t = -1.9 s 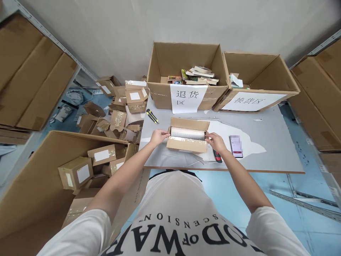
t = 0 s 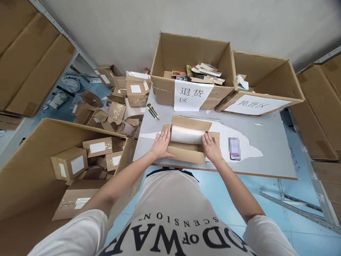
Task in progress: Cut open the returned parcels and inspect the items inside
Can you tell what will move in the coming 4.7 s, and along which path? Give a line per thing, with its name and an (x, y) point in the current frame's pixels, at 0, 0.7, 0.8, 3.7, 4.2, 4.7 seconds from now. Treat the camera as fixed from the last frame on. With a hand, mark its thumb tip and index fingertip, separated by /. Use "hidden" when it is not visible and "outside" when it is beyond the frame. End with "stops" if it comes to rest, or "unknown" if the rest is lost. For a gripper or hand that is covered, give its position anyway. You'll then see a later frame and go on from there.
small cardboard box with open flaps: (188, 140) (184, 138) (184, 139) (182, 146) stops
white foam wrapping sheet: (187, 136) (182, 136) (181, 139) hidden hidden (128, 118)
green paperback book: hidden hidden hidden (178, 135) (205, 118) (201, 125)
right hand: (207, 146)/(202, 136) (191, 137)/(189, 134) (191, 140)/(188, 138) (202, 120)/(201, 113) (228, 124)/(227, 119) (213, 141)/(210, 134)

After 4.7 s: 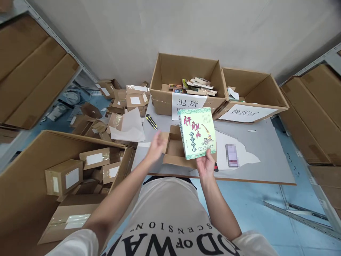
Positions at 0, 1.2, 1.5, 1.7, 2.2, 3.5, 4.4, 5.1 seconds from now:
small cardboard box with open flaps: (177, 148) (177, 148) (177, 148) (177, 148) (177, 148) (177, 148) (187, 144) (187, 147)
green paperback book: (197, 133) (198, 142) (186, 141) (185, 144) (191, 147) (180, 141) (205, 85) (207, 85)
left hand: (175, 141)/(173, 133) (195, 161)/(191, 143) (187, 156)/(184, 141) (177, 155)/(178, 141) (179, 154)/(181, 141) (172, 150)/(177, 140) (169, 155)/(161, 142) (167, 163)/(167, 157)
right hand: (209, 148)/(205, 141) (204, 155)/(204, 145) (183, 170)/(184, 153) (193, 162)/(198, 145) (204, 158)/(198, 151) (194, 152)/(190, 144) (216, 84)/(213, 85) (198, 168)/(199, 163)

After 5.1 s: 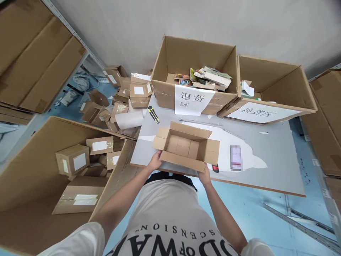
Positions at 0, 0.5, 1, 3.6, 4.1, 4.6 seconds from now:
small cardboard box with open flaps: (186, 147) (170, 137) (113, 102) hidden (122, 105) (122, 105)
taped cardboard parcel with white labels: (80, 197) (80, 197) (80, 197) (86, 194) (82, 197) (20, 225)
left hand: (165, 159)/(166, 154) (151, 146)/(151, 143) (101, 125)/(95, 118) (75, 210)/(77, 212) (65, 215)/(67, 214) outside
right hand: (196, 168)/(198, 163) (178, 159)/(178, 153) (128, 117)/(138, 100) unknown

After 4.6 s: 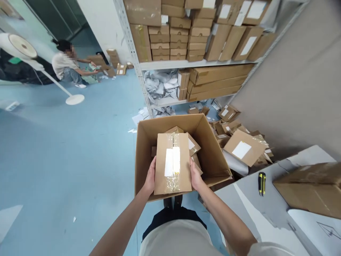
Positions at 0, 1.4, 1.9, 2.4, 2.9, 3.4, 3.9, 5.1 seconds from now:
taped cardboard parcel with white labels: (173, 163) outside outside outside outside outside outside outside
right hand: (193, 162)/(188, 155) outside outside unknown

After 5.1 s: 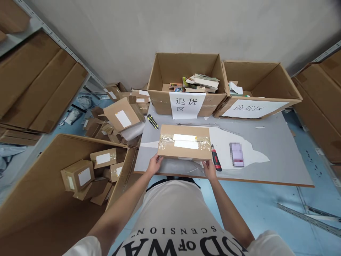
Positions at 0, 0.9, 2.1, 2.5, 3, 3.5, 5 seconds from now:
left hand: (165, 157)/(164, 153) (163, 146)/(162, 140) (163, 161)/(161, 152) (162, 156)/(162, 151) (160, 143)/(159, 140) (163, 143)/(161, 139) (160, 149)/(161, 143)
right hand: (203, 162)/(203, 157) (208, 149)/(208, 148) (203, 163)/(205, 156) (206, 159)/(204, 158) (209, 150)/(210, 150) (209, 143)/(210, 146) (205, 154)/(204, 152)

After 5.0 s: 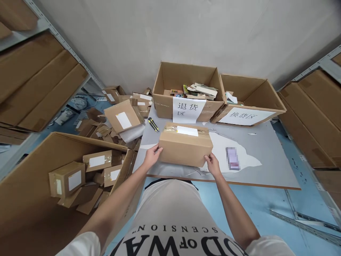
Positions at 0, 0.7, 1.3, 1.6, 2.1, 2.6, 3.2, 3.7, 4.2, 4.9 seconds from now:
red and black utility knife: (215, 151) (215, 151) (215, 151) (215, 151) (215, 151) (215, 151) (215, 151) (214, 156) (201, 148) (166, 127)
left hand: (163, 149)/(163, 145) (167, 143)/(166, 139) (160, 153)/(159, 147) (164, 157)/(165, 154) (163, 148)/(163, 146) (164, 141)/(163, 141) (170, 143)/(162, 134) (179, 150)/(181, 144) (181, 155)/(181, 144) (182, 155)/(181, 145)
right hand: (205, 156)/(204, 154) (206, 143)/(204, 147) (208, 158)/(208, 152) (202, 163)/(201, 160) (208, 155)/(207, 154) (208, 146)/(207, 147) (212, 141)/(208, 144) (209, 163)/(212, 157) unknown

